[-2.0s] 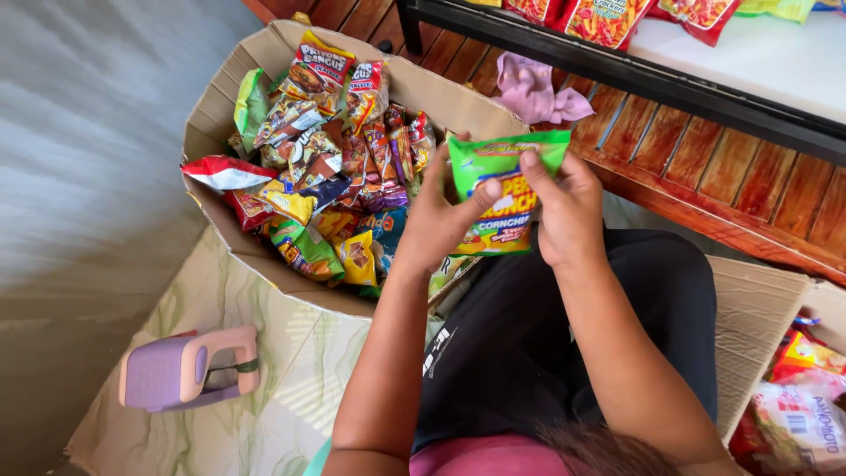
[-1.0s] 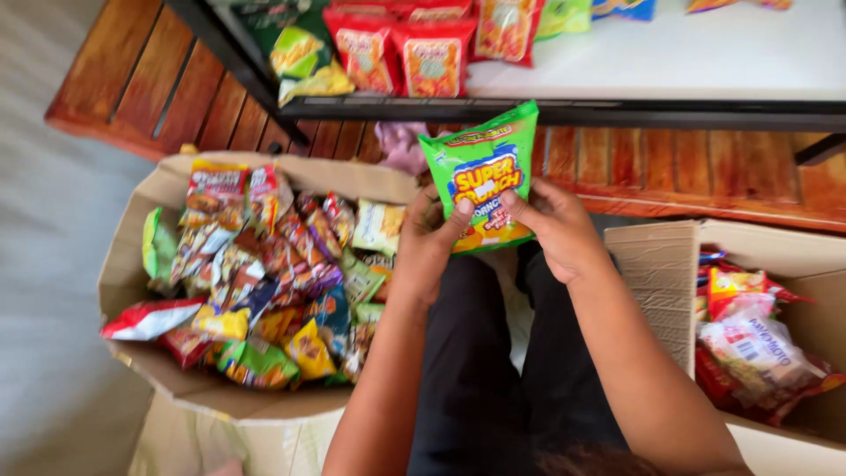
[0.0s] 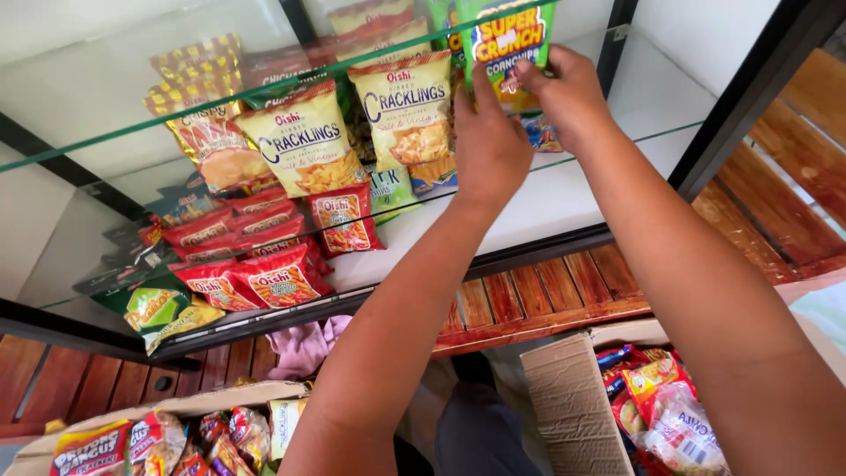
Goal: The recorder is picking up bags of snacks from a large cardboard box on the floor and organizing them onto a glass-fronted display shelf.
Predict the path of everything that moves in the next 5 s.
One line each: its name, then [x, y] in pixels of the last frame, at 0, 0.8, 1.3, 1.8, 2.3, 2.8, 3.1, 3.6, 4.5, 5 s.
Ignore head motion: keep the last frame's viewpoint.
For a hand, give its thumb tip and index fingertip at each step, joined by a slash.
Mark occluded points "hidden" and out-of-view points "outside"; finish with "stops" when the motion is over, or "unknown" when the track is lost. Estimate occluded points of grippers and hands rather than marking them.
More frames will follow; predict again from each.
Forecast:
green Super Crunch corn chips bag: [510, 46] [485, 54] [479, 69] hidden hidden hidden hidden hidden hidden hidden
left hand: [513, 120]/[473, 64] [518, 126]/[471, 77] [502, 145]/[464, 94] [312, 328]/[276, 305] outside outside outside outside outside outside
right hand: [519, 64]/[517, 62] [495, 64]/[499, 42] [505, 98]/[529, 58] [348, 291]/[344, 261] outside outside outside outside outside outside

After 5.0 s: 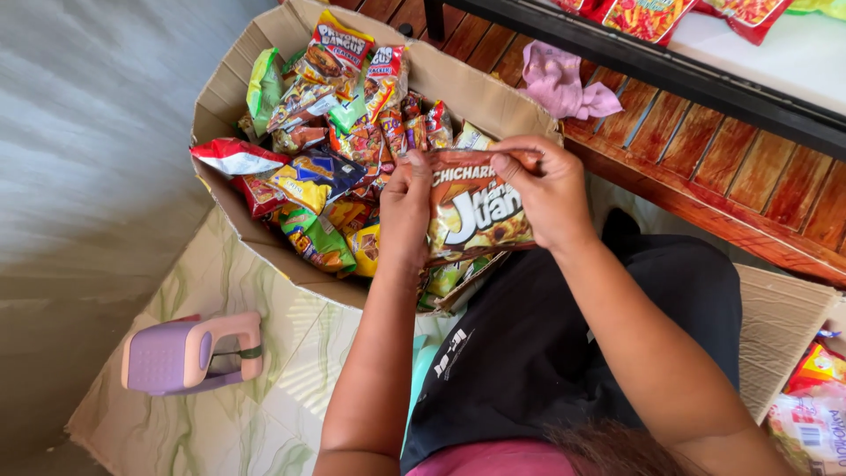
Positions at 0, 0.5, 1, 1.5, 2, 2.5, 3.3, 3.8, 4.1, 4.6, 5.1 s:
brown Mang Juan chicharron bag: [478, 202] [463, 167] [501, 154] [595, 117] [832, 40] outside outside outside stops
blue and yellow Piattos bag: [315, 180] [315, 180] [315, 180] [315, 180] [315, 180] [315, 180] [315, 180] [315, 180] [315, 180] [336, 176] [364, 168]
left hand: [414, 157]/[430, 175] [460, 190]/[439, 155] [481, 183]/[472, 154] [556, 128]/[558, 128] [759, 53]/[742, 18] [779, 39]/outside [763, 49]/outside [589, 93]/[581, 54] [404, 145]/[387, 126] [335, 206]/[317, 193] [321, 186]/[288, 182]
right hand: [496, 160]/[501, 148] [493, 179]/[489, 153] [544, 151]/[534, 136] [645, 124]/[639, 108] [843, 68]/outside outside [803, 5]/outside [669, 66]/[688, 28] [461, 138]/[452, 119] [351, 178]/[355, 188] [380, 165]/[374, 154]

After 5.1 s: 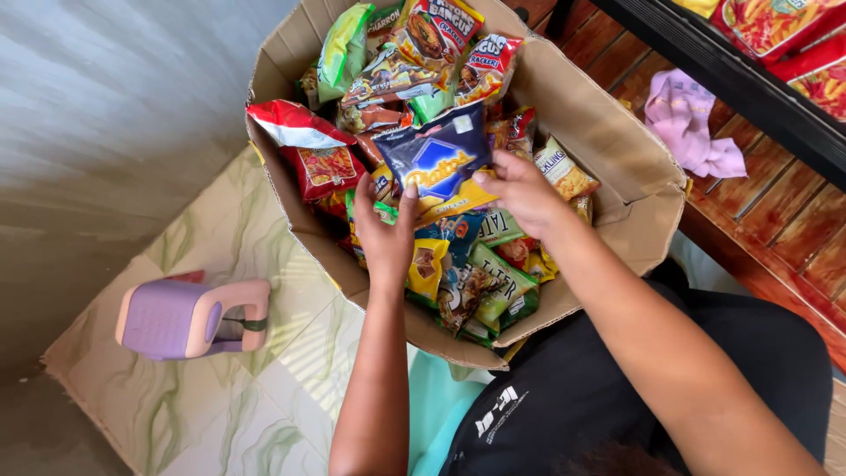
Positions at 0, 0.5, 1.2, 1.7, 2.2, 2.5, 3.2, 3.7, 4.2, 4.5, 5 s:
blue and yellow Piattos bag: [440, 165] [558, 193] [654, 210] [713, 56] outside outside outside outside outside outside outside
left hand: [408, 190]/[370, 177] [552, 218]/[523, 169] [667, 173]/[650, 166] [667, 95]/[644, 60] outside outside outside outside outside [662, 41]/outside [444, 155]/[425, 140]
right hand: [477, 177]/[469, 159] [579, 218]/[584, 182] [708, 238]/[714, 200] [752, 97]/[785, 76] outside outside outside outside outside outside [494, 159]/[493, 137]

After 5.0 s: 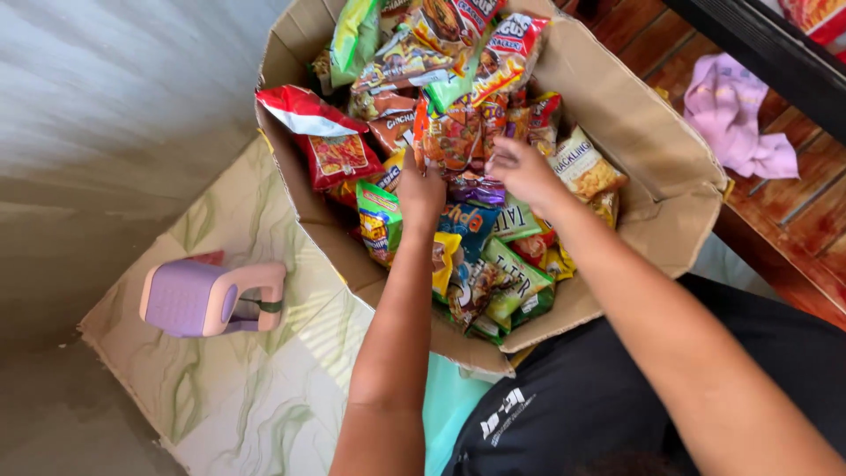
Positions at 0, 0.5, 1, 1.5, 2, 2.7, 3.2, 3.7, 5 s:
orange X-Sakto corn chips bag: [449, 135] [473, 191] [644, 202] [844, 261] outside outside outside outside outside
left hand: [436, 159]/[419, 142] [458, 165]/[460, 180] [650, 228]/[636, 163] outside outside outside outside outside outside
right hand: [488, 165]/[489, 142] [474, 180]/[478, 177] [621, 233]/[626, 188] [807, 265]/[801, 233] outside outside outside outside outside

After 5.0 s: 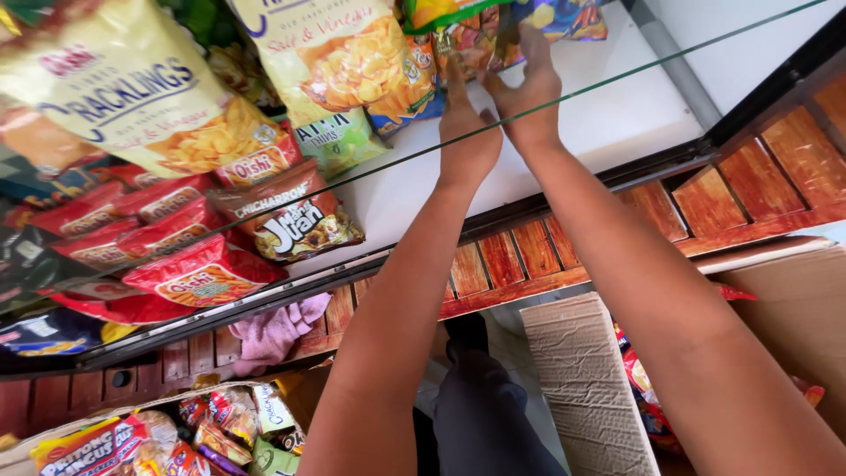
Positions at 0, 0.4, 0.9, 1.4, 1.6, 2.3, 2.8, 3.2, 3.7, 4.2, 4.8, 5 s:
orange X-Sakto corn chips bag: outside outside outside outside outside outside outside outside outside [317, 386] [515, 63] [510, 35]
left hand: [485, 107]/[443, 49] [454, 183]/[428, 141] outside/[181, 468] outside outside outside outside outside outside [329, 460]/[302, 407] [516, 133]/[485, 100] [500, 83]/[490, 76]
right hand: [483, 71]/[516, 27] [481, 148]/[512, 113] [203, 453]/[198, 439] outside outside outside outside outside outside [362, 422]/[360, 382] [526, 107]/[525, 81] [521, 56]/[526, 21]

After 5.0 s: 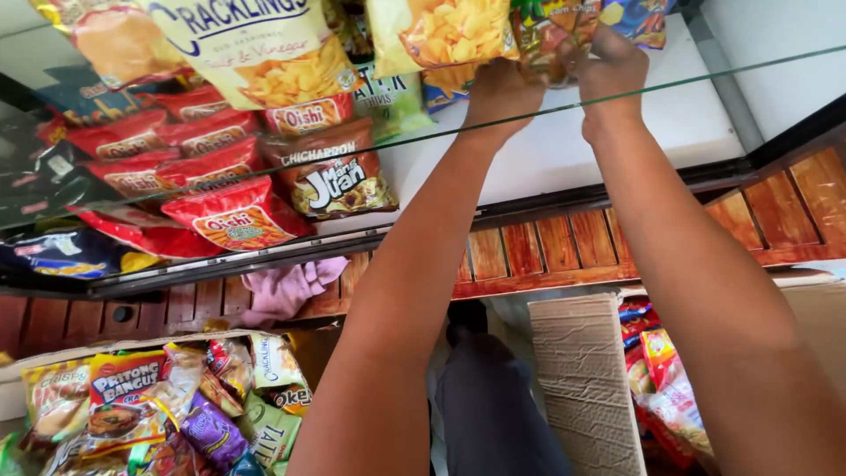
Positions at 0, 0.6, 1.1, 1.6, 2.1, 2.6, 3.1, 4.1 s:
orange X-Sakto corn chips bag: [555, 37] [529, 73] [426, 139] hidden hidden hidden hidden hidden
orange X-Sakto corn chips bag: [165, 459] [165, 459] [165, 459] [165, 459] [165, 459] outside outside [407, 441]
pink cloth: [290, 288] [290, 288] [290, 288] [265, 301] [215, 435] [224, 475] outside [450, 381]
left hand: [538, 80]/[529, 73] [500, 119]/[482, 78] [272, 290]/[264, 283] [248, 338]/[239, 324] outside/[184, 459] outside outside outside/[355, 467]
right hand: [563, 57]/[572, 27] [545, 92]/[560, 68] [313, 313]/[304, 298] [284, 335]/[259, 319] outside/[149, 465] outside outside [402, 464]/[402, 411]

